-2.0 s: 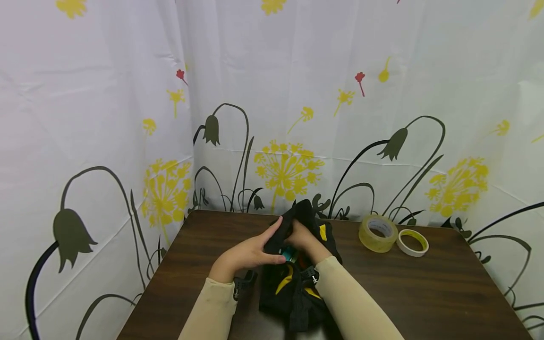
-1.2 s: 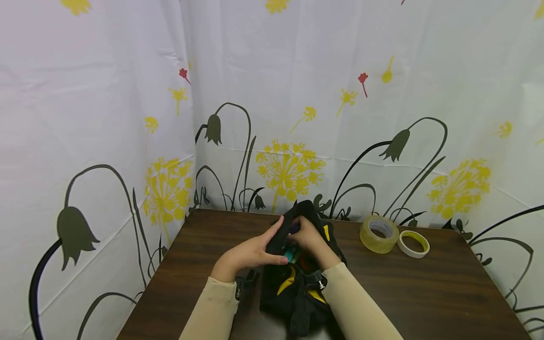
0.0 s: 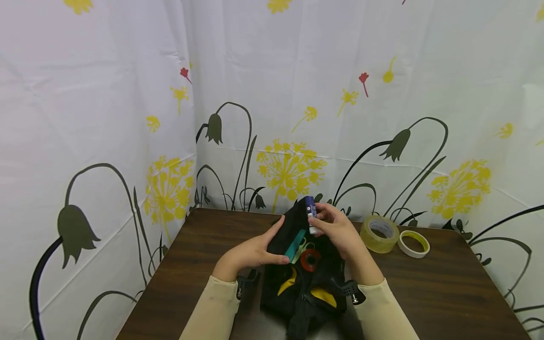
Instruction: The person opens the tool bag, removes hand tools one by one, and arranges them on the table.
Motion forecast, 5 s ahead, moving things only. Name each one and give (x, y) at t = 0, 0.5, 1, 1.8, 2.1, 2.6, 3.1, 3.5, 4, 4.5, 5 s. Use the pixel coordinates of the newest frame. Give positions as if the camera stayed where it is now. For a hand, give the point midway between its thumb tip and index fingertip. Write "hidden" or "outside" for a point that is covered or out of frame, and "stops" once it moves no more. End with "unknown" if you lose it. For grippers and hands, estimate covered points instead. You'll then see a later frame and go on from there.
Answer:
blue and white glue stick: (311, 215) (346, 215) (361, 238) stops
right hand: (300, 212) (336, 213) (350, 236) (348, 248) (348, 249) (349, 248) (358, 239) (374, 227) (343, 234) (306, 236) (285, 228)

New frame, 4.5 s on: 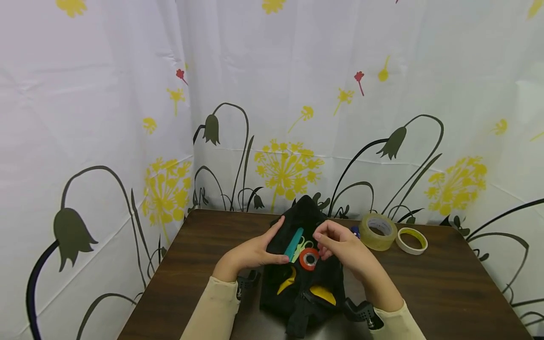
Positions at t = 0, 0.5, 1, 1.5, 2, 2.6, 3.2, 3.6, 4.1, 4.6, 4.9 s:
teal utility knife: (293, 244) (293, 244) (293, 244) (293, 244) (293, 244) (294, 254) (301, 250) (302, 244) (306, 240) (320, 227) (331, 227)
right hand: (304, 235) (283, 228) (281, 226) (284, 235) (282, 240) (281, 243) (286, 238) (287, 234) (294, 225) (310, 217) (321, 219)

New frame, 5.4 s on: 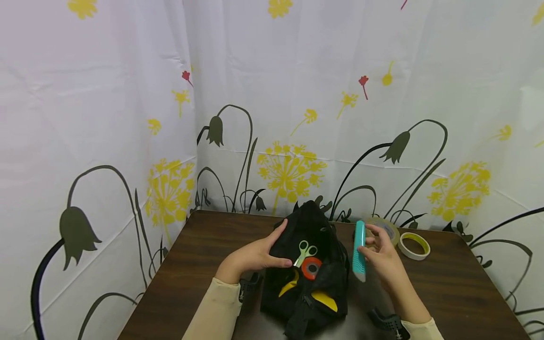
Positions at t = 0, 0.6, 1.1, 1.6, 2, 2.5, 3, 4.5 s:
teal utility knife: (360, 250) (376, 282) (374, 285) (376, 286) (377, 287) (378, 286) (374, 280) (374, 280)
right hand: (350, 234) (362, 261) (358, 267) (359, 269) (359, 269) (362, 266) (361, 251) (288, 230)

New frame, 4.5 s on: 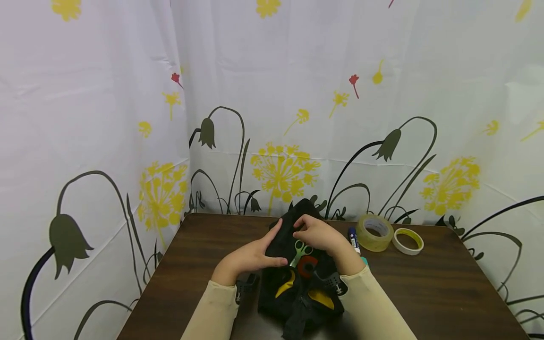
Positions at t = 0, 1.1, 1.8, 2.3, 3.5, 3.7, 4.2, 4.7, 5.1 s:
light green scissors: (300, 253) (300, 253) (292, 261) (293, 256) (299, 246) (299, 246) (305, 245) (317, 246) (328, 247)
right hand: (283, 230) (289, 241) (289, 242) (293, 245) (290, 242) (289, 239) (295, 236) (305, 237) (317, 240)

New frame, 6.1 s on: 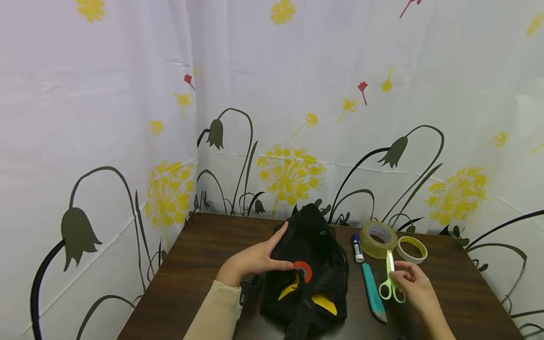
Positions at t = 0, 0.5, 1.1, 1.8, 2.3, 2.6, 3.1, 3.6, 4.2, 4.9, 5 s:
light green scissors: (391, 279) (397, 286) (404, 287) (403, 289) (398, 288) stops
right hand: (376, 265) (379, 273) (385, 275) (381, 273) (399, 272) (402, 264) (359, 243) (304, 244) (282, 235) (290, 262) (291, 263)

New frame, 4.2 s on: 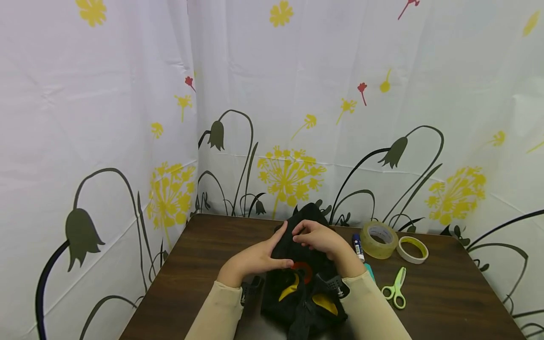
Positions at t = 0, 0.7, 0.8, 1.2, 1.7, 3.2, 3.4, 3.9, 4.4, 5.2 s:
orange tape roll: (302, 273) (302, 273) (302, 273) (298, 261) (299, 256) (310, 248) (313, 247) (325, 247) (355, 254) (422, 281)
right hand: (283, 235) (291, 262) (292, 263) (292, 260) (292, 256) (296, 240) (299, 236) (314, 237) (346, 244) (412, 272)

